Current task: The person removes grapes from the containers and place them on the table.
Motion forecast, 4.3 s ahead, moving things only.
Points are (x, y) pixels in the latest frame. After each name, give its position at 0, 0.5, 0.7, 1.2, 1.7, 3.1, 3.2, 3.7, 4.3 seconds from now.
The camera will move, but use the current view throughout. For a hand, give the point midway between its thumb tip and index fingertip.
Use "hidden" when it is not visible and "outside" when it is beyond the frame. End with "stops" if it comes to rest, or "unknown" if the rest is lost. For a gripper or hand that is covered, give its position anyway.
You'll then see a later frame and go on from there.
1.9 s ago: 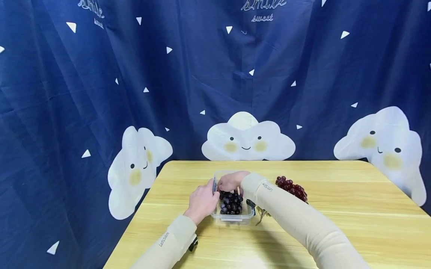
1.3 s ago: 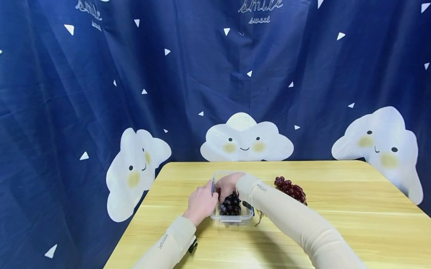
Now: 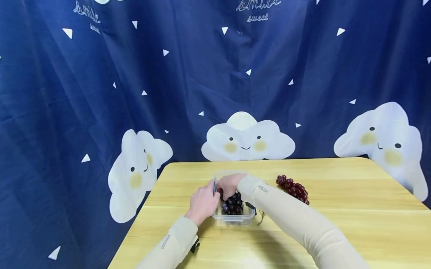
dark purple grape bunch: (232, 203) (233, 202) (234, 202) (235, 201) (237, 199) (246, 183) (248, 181) (265, 179) (289, 178)
right hand: (222, 199) (225, 196) (225, 194) (226, 194) (228, 192) (238, 174) (241, 173) (258, 170) (285, 169)

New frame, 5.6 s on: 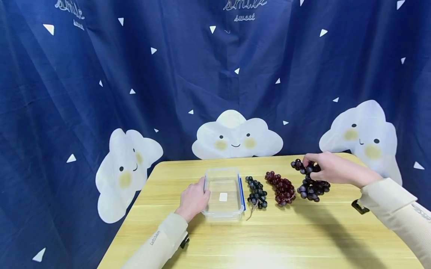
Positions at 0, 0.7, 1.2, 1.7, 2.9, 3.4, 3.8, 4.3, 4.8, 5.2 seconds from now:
right hand: (308, 172) (314, 179) (314, 179) (312, 177) (301, 173) (300, 174) (304, 175) (306, 180) (303, 179) (304, 175)

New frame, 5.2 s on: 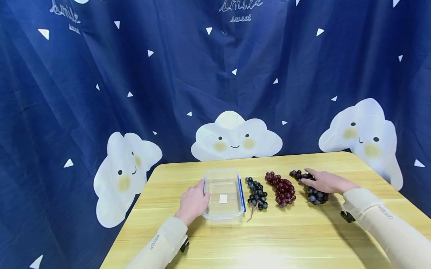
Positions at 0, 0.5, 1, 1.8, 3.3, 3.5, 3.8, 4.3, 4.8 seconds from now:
right hand: (304, 175) (304, 177) (301, 177) (302, 177) (301, 175) (302, 175) (304, 174) (303, 167) (283, 168)

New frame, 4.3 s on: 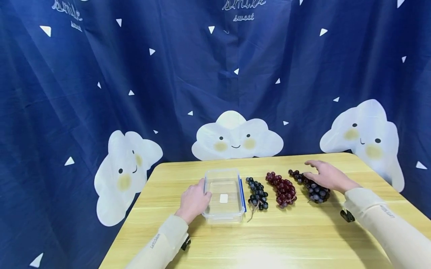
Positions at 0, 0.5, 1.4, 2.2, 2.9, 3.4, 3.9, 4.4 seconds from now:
clear plastic container with blue clips: (224, 195) (224, 195) (224, 195) (224, 195) (220, 190) (215, 185) (210, 180) (207, 179)
left hand: (205, 185) (205, 186) (205, 186) (205, 185) (202, 182) (198, 178) (195, 174) (193, 171)
right hand: (304, 168) (284, 168) (249, 180) (235, 187) (233, 188) (229, 179) (224, 177) (221, 174)

